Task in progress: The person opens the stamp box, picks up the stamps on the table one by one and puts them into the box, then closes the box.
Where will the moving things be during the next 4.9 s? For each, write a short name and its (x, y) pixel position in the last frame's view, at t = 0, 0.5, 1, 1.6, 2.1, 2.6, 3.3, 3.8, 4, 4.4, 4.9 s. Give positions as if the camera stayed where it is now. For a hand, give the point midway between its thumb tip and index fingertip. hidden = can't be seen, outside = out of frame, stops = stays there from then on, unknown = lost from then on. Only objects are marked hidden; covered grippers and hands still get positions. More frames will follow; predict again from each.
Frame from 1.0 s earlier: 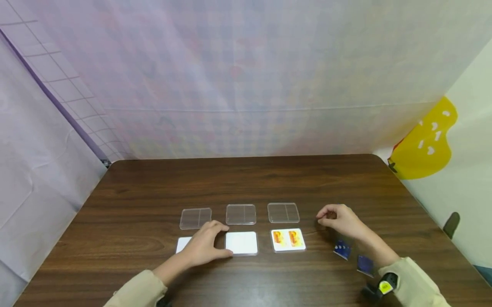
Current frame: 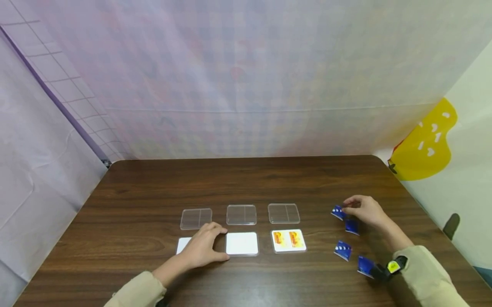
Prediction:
blue stamp with white moon pattern: (338, 212) (339, 212) (338, 211) (338, 211) (339, 210) (336, 210) (323, 209) (299, 214) (286, 218) (261, 230) (241, 240)
right hand: (347, 206) (347, 212) (347, 213) (348, 210) (348, 210) (346, 206) (333, 202) (311, 206) (298, 211) (273, 221) (254, 230)

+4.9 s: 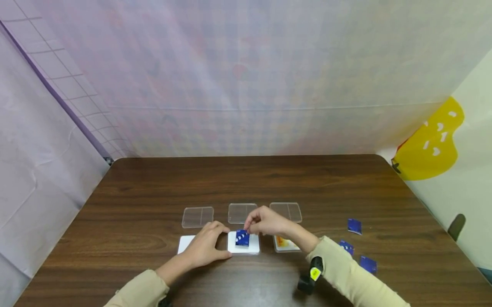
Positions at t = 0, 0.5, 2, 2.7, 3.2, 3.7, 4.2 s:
right hand: (255, 229) (249, 231) (264, 225) (326, 226) (353, 243) stops

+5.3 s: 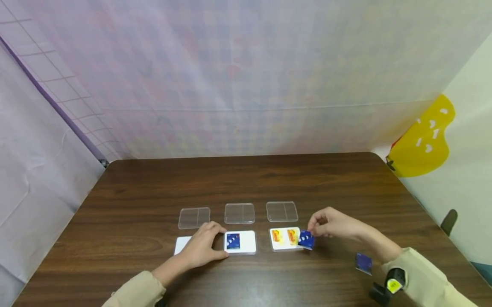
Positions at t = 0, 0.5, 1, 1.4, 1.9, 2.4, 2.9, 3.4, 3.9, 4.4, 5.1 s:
blue stamp with white moon pattern: (306, 240) (272, 242) (249, 242) stops
right hand: (316, 230) (284, 231) (262, 233) (258, 231) (257, 231) (256, 230) (264, 229) (297, 224) (335, 212) (352, 211) (354, 220)

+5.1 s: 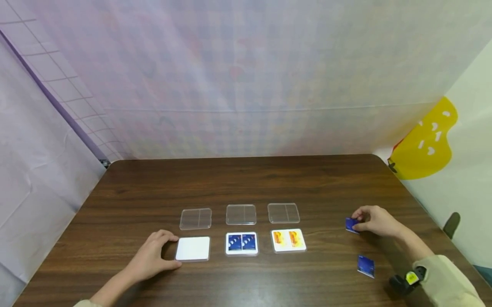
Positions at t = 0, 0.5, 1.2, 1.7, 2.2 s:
dark blue stamp: (352, 225) (352, 225) (346, 221) (330, 220) (302, 220)
right hand: (356, 222) (358, 219) (354, 214) (339, 212) (311, 211)

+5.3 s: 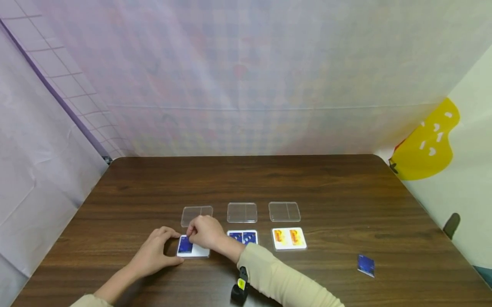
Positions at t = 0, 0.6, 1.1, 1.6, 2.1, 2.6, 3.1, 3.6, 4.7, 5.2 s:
dark blue stamp: (366, 265) (366, 265) (366, 265) (366, 265) (366, 265) (366, 265) (366, 264) (366, 265) (365, 266) (353, 261)
right hand: (199, 235) (200, 231) (241, 218) (300, 221) (345, 235) (366, 257) (368, 263) (371, 260) (373, 259) (363, 251)

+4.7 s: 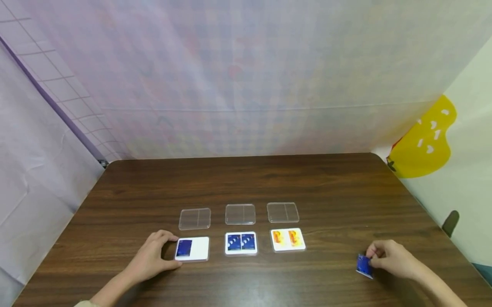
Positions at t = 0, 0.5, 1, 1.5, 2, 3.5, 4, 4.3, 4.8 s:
dark blue stamp: (365, 266) (353, 262) (322, 251) (281, 240) (249, 232) (200, 246) stops
right hand: (373, 258) (363, 251) (331, 240) (292, 231) (260, 223) (212, 237) (213, 237) (212, 236) (212, 221)

